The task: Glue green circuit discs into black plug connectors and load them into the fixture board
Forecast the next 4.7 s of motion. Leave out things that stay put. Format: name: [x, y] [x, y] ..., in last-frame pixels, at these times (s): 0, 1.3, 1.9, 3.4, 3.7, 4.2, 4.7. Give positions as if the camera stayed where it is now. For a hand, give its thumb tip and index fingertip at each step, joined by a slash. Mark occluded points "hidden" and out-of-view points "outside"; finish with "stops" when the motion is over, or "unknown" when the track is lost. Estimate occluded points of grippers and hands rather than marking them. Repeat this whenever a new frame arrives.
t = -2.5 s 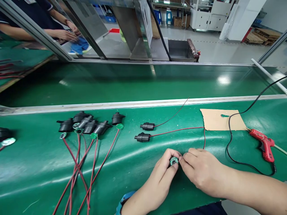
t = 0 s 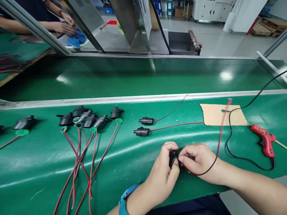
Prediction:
black plug connector with green disc and red wire: [174, 158] [173, 156] [172, 152] [177, 156] [175, 154] [177, 155] [172, 156]
left hand: [175, 161]/[178, 150] [172, 155]/[174, 140] [171, 152]/[175, 142] [179, 156]/[180, 149] [176, 157]/[177, 148] [178, 157]/[181, 151] [174, 159]/[174, 154]
right hand: [181, 159]/[180, 165] [179, 163]/[175, 160] [181, 158]/[175, 151] [190, 152]/[188, 156] [190, 146]/[190, 154] [186, 153]/[186, 158] [189, 147]/[189, 150]

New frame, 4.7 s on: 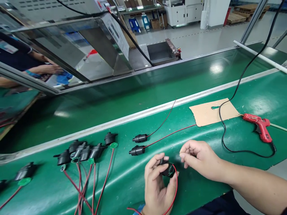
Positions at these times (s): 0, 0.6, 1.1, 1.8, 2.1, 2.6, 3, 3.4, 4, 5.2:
black plug connector with green disc and red wire: [167, 169] [170, 170] [171, 170] [170, 170] [168, 167] [168, 161] [166, 165] [165, 167] [171, 167] [170, 166]
left hand: [171, 171]/[168, 166] [171, 172]/[173, 173] [171, 172]/[177, 171] [175, 170]/[172, 169] [173, 168]/[168, 164] [171, 164]/[168, 158] [167, 162]/[171, 159] [171, 165]/[170, 158] [174, 167]/[175, 159] [176, 165]/[176, 159]
right hand: [181, 156]/[182, 159] [182, 167]/[183, 172] [182, 166]/[181, 172] [189, 153]/[187, 158] [179, 157]/[186, 162] [180, 169]/[179, 166] [188, 142]/[188, 146] [180, 156]/[176, 160] [178, 158]/[179, 164] [181, 155]/[180, 160]

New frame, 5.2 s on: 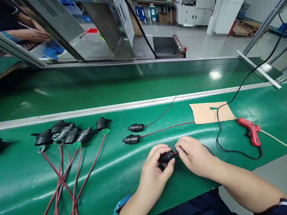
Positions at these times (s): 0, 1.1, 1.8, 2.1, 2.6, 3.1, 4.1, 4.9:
black plug connector with green disc and red wire: [166, 157] [168, 159] [141, 159] [130, 152] [126, 149] stops
black plug connector with green disc and red wire: [102, 124] [102, 124] [102, 124] [102, 124] [105, 125] [84, 150] [166, 149] [167, 151]
left hand: [171, 158]/[171, 152] [172, 161]/[175, 153] [144, 163]/[145, 154] [129, 155]/[132, 147] [109, 132]/[112, 128] [91, 140]/[101, 142] [171, 151]/[172, 144] [172, 154]/[172, 145]
right hand: [178, 148]/[176, 153] [183, 146]/[182, 152] [172, 141]/[171, 146] [164, 133]/[161, 133] [160, 159]/[158, 160] outside/[102, 179] [179, 145]/[180, 151] [177, 147]/[178, 151]

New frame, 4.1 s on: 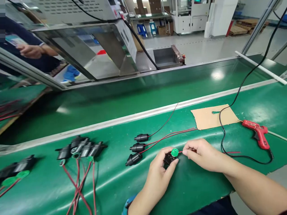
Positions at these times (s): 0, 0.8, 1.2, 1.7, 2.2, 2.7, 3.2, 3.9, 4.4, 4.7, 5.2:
black plug connector with green disc and red wire: [170, 158] [172, 160] [174, 163] [174, 163] [172, 167] [173, 170] [173, 174] stops
red hot glue gun: [257, 131] [257, 131] [257, 131] [257, 131] [257, 131] [257, 131] [260, 130] [212, 159] [200, 163] stops
left hand: [176, 159]/[176, 152] [176, 162]/[176, 153] [181, 163]/[176, 158] [176, 161]/[180, 160] [174, 163]/[176, 167] [177, 161]/[177, 166] [176, 157]/[183, 162] [176, 159]/[184, 162] [175, 159]/[181, 171] stops
right hand: [183, 153]/[184, 159] [181, 155]/[182, 159] [180, 156]/[179, 160] [180, 158]/[175, 162] [176, 163]/[172, 166] [209, 139]/[209, 136] [252, 132]/[263, 139] [218, 172]/[212, 167] [209, 174]/[205, 173] stops

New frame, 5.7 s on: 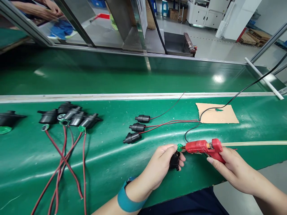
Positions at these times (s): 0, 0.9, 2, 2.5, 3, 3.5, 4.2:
black plug connector with green disc and red wire: [175, 159] [175, 160] [176, 159] [176, 158] [175, 158] [176, 159] [174, 154]
red hot glue gun: [206, 148] [206, 148] [201, 158] [200, 159] [219, 146] [238, 137] [256, 129]
left hand: [180, 144]/[183, 157] [180, 145]/[183, 157] [180, 144]/[184, 156] [180, 144]/[184, 157] [179, 143]/[184, 153] [180, 143]/[185, 152] [175, 139]/[182, 148]
right hand: [211, 160]/[214, 164] [212, 159]/[212, 162] [213, 162]/[202, 158] [211, 165]/[201, 158] [228, 156]/[218, 149] unknown

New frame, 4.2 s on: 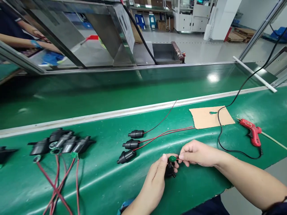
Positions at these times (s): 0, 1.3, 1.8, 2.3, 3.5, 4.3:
black plug connector with green disc and red wire: [170, 168] [174, 171] [175, 170] [177, 170] [171, 166] [172, 157]
left hand: [168, 154]/[178, 160] [174, 169]/[178, 160] [174, 169]/[178, 158] [175, 172]/[177, 157] [172, 167]/[173, 155] [176, 155]/[179, 148]
right hand: [177, 158]/[182, 165] [182, 178]/[185, 181] [188, 172]/[187, 176] [187, 175]/[185, 177] [177, 165]/[177, 169] [178, 161]/[178, 165]

